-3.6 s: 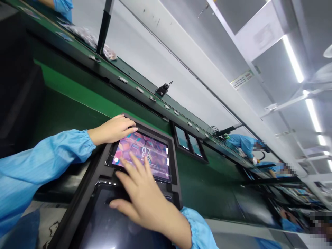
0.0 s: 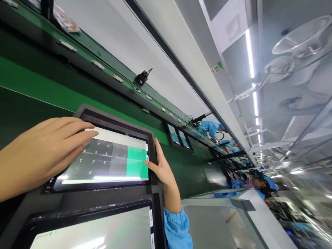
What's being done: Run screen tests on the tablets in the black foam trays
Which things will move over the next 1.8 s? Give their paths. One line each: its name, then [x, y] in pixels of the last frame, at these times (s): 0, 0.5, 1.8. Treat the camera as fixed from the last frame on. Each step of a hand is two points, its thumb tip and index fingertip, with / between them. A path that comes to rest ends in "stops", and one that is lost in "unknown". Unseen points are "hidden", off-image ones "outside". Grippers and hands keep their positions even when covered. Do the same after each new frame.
left hand: [83, 145]/[96, 137] [78, 143]/[92, 140] [76, 143]/[93, 134]

